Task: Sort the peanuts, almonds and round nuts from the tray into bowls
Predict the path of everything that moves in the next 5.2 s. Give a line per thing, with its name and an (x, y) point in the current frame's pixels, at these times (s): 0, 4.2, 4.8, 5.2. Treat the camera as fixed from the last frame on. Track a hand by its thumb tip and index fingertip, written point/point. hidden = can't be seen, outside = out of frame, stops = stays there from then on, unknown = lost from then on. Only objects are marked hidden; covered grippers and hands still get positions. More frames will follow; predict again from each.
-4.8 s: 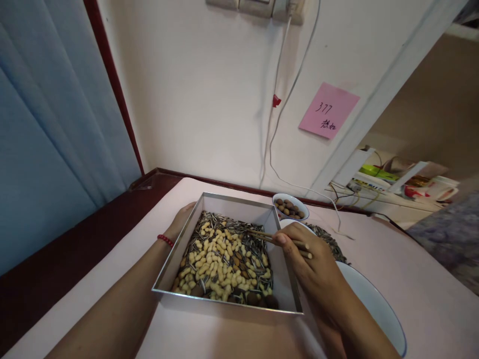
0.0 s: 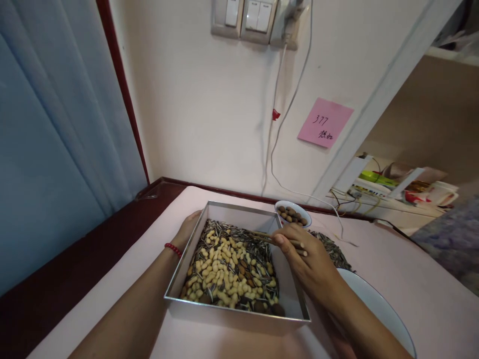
pair of wooden chopsticks: (275, 240) (249, 240) (375, 261) (427, 274)
right hand: (277, 236)/(272, 246) (251, 236)/(251, 248) (401, 266)/(375, 259) (448, 276)/(422, 271)

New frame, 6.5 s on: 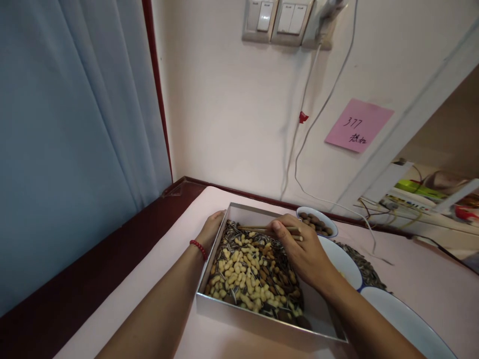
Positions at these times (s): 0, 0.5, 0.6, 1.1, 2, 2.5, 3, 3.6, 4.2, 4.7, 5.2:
pair of wooden chopsticks: (271, 230) (274, 232) (276, 232) (276, 231) (282, 233) outside (428, 270) (284, 238) (274, 238) (273, 238) (271, 236)
right hand: (275, 223)/(270, 234) (278, 223)/(273, 236) (279, 223)/(275, 236) (280, 221)/(275, 234) (288, 225)/(281, 238) outside (471, 277)/(425, 263) (288, 231)/(280, 240) (277, 232)/(273, 243) (275, 231)/(272, 244) (274, 228)/(270, 240)

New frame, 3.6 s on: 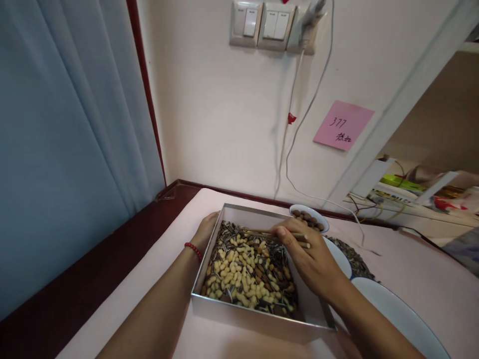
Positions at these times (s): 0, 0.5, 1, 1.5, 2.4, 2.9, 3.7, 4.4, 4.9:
pair of wooden chopsticks: (275, 235) (266, 236) (265, 236) (263, 234) outside (371, 259) (265, 233) (453, 276) (410, 273)
right hand: (279, 228)/(272, 238) (269, 230)/(265, 241) (266, 229)/(264, 242) (265, 226)/(262, 238) outside (401, 266)/(370, 255) (268, 224)/(265, 236) outside/(466, 278) (438, 278)/(400, 264)

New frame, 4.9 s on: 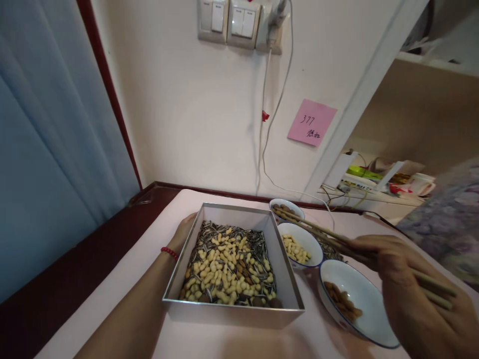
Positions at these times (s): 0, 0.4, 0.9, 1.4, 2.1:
pair of wooden chopsticks: (358, 251) (260, 238) (241, 234) (251, 237) (242, 240)
right hand: (377, 253)/(351, 245) (264, 235)/(255, 240) (240, 229)/(240, 240) (253, 231)/(250, 241) (243, 234)/(243, 247)

